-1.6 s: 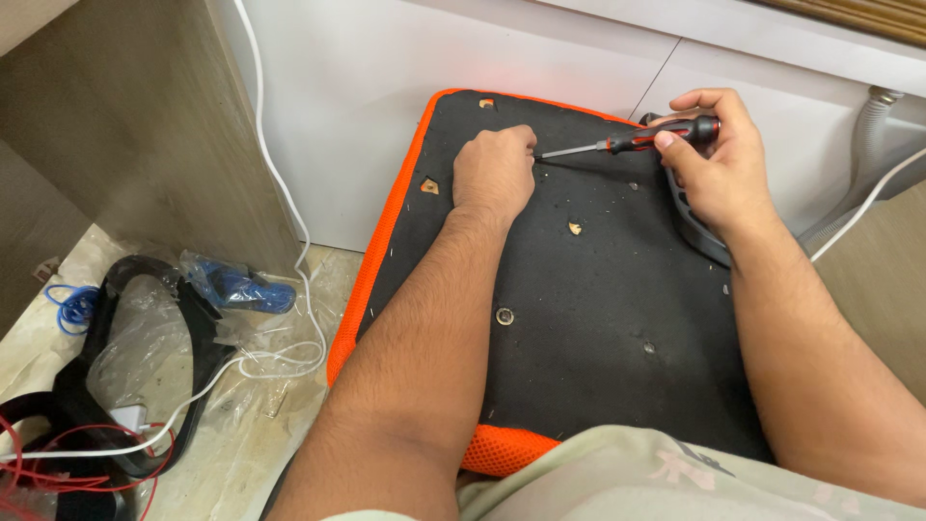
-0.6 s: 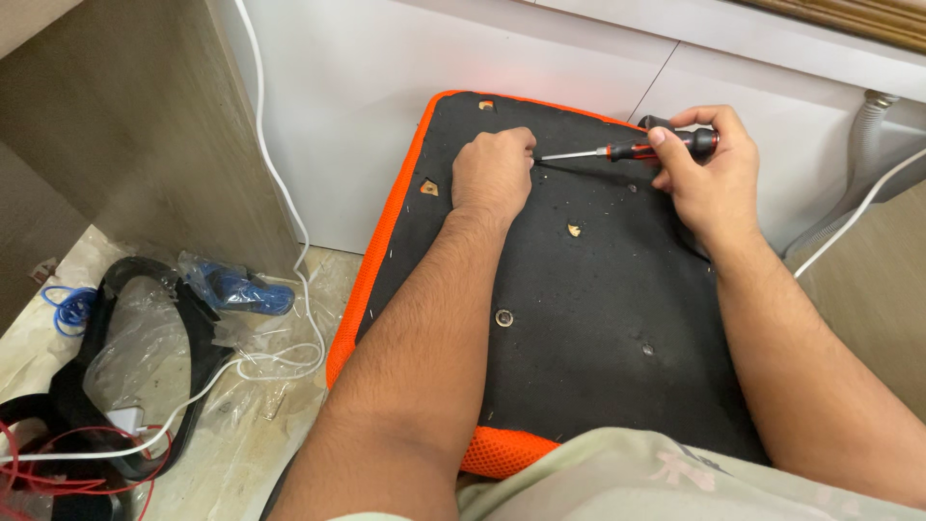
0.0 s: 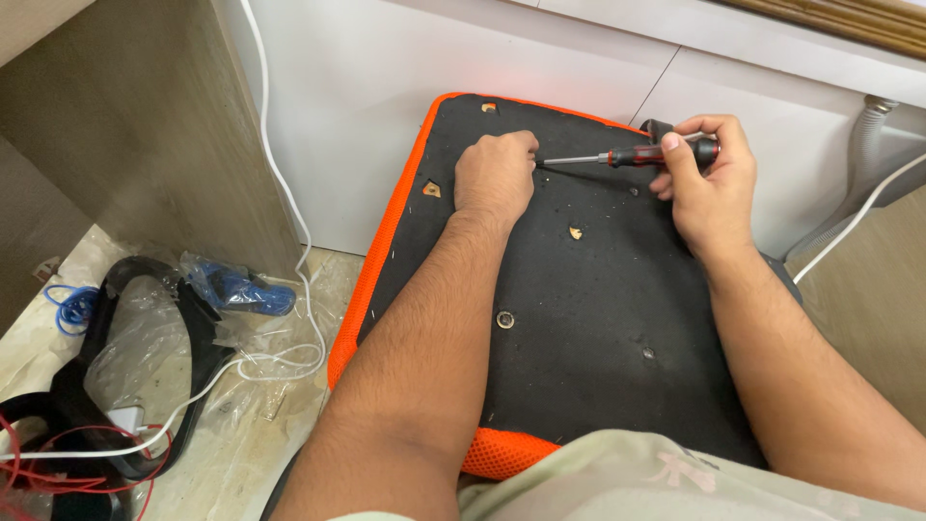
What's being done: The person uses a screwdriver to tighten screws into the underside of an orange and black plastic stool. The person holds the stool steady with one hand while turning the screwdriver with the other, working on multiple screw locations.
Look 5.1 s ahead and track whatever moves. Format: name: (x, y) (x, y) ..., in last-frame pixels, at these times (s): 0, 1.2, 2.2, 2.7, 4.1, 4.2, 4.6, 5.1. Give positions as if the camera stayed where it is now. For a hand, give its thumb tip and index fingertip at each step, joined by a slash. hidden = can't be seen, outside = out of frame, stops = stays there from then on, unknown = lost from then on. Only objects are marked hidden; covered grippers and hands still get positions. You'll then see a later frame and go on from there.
left hand: (532, 156)/(532, 151) (530, 158)/(530, 153) (532, 158)/(530, 153) (531, 161)/(531, 150) (530, 166)/(528, 149) (530, 166)/(527, 155) (535, 176)/(526, 166) (541, 177)/(528, 162)
right hand: (666, 133)/(681, 127) (660, 141)/(678, 133) (658, 139)/(675, 142) (673, 150)/(686, 135) (664, 147)/(681, 139) stops

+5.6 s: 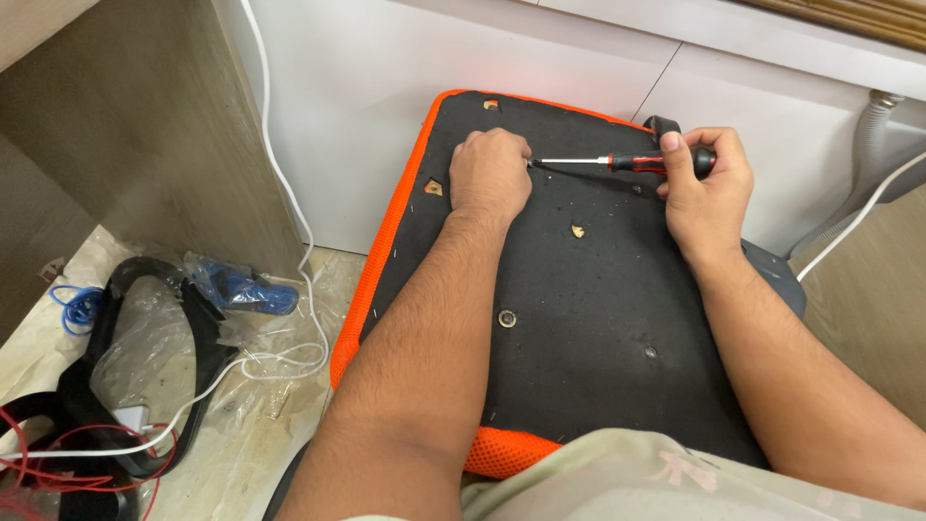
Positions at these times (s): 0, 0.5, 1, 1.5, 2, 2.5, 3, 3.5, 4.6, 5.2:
red and black screwdriver: (634, 164) (632, 152) (624, 147) (627, 142) (613, 146) (606, 149) (625, 145) (618, 148) (760, 145) (731, 116)
small black screw: (535, 162) (535, 162) (534, 162) (534, 161) (532, 160) (533, 161) (534, 159) (532, 159) (650, 189) hidden
left hand: (521, 159)/(527, 160) (521, 159)/(526, 159) (520, 161)/(526, 157) (516, 165)/(524, 157) (516, 169)/(524, 158) (521, 164)/(525, 158) (526, 160)/(524, 164) (525, 161)/(526, 159) (647, 206)/(645, 177) (675, 169)/(668, 167)
right hand: (667, 136)/(681, 144) (664, 148)/(689, 120) (643, 134)/(673, 127) (653, 140)/(682, 114) (624, 140)/(675, 103) (616, 147)/(667, 104) (647, 149)/(677, 118) (641, 137)/(663, 114) (812, 116)/(842, 106) (691, 134)/(704, 105)

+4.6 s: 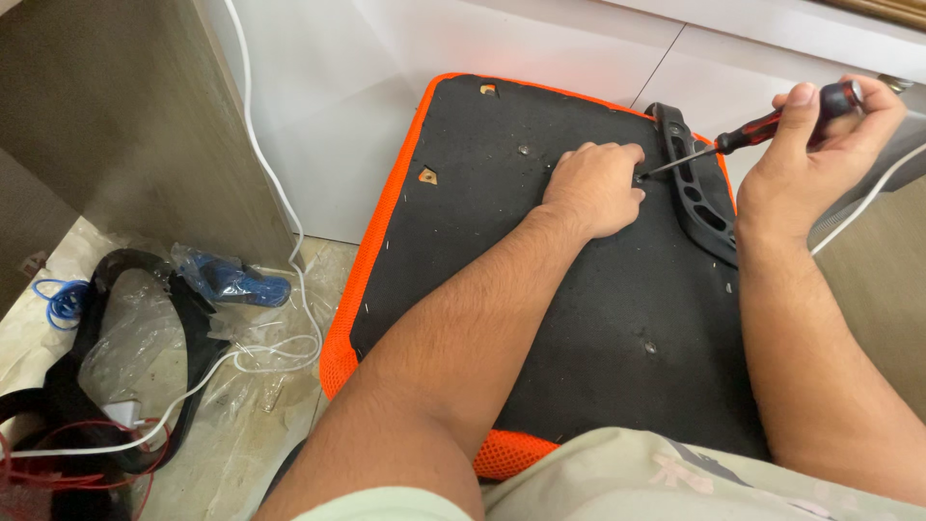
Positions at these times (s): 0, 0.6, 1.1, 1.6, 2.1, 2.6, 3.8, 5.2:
red and black screwdriver: (752, 133) (724, 103) (710, 101) (703, 94) (704, 96) (716, 105) (711, 94) (701, 84)
left hand: (637, 195)/(636, 166) (667, 158)/(659, 156) (663, 152)/(656, 148) (665, 149)/(661, 146) (655, 148)/(656, 141) (653, 155)/(656, 137) (657, 151)/(652, 148) (655, 149)/(656, 139)
right hand: (806, 103)/(835, 93) (683, 121)/(696, 92) (664, 128)/(656, 124) (665, 128)/(658, 132) (653, 129)/(648, 127) (657, 132)/(651, 132) stops

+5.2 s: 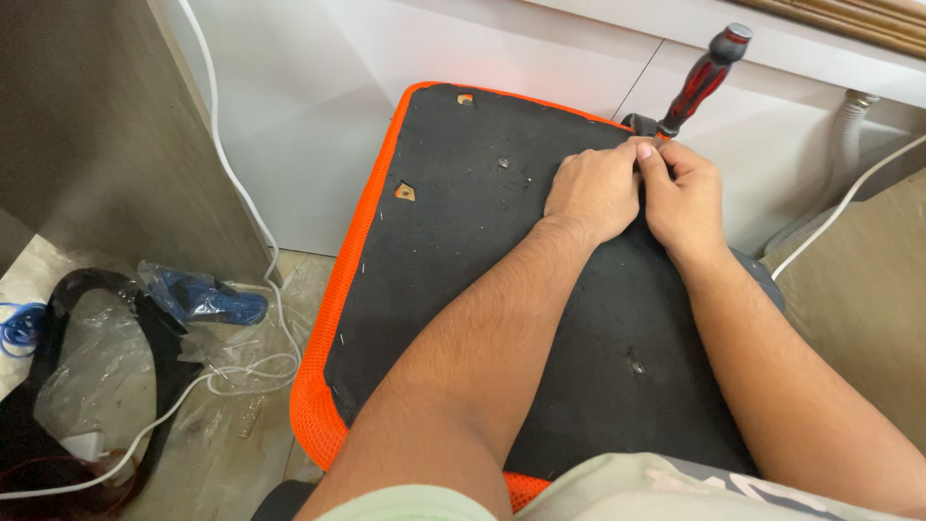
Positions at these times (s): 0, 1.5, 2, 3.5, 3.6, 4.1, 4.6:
left hand: (639, 167)/(639, 157) (631, 180)/(643, 157) (637, 180)/(631, 168) (633, 180)/(638, 168) (634, 177)/(634, 169) (625, 185)/(629, 174) (618, 191)/(623, 173)
right hand: (643, 145)/(632, 154) (644, 149)/(636, 165) (640, 151)/(635, 164) (640, 154)/(636, 161) (639, 155)/(635, 163) (644, 153)/(641, 166) (647, 159)/(659, 150)

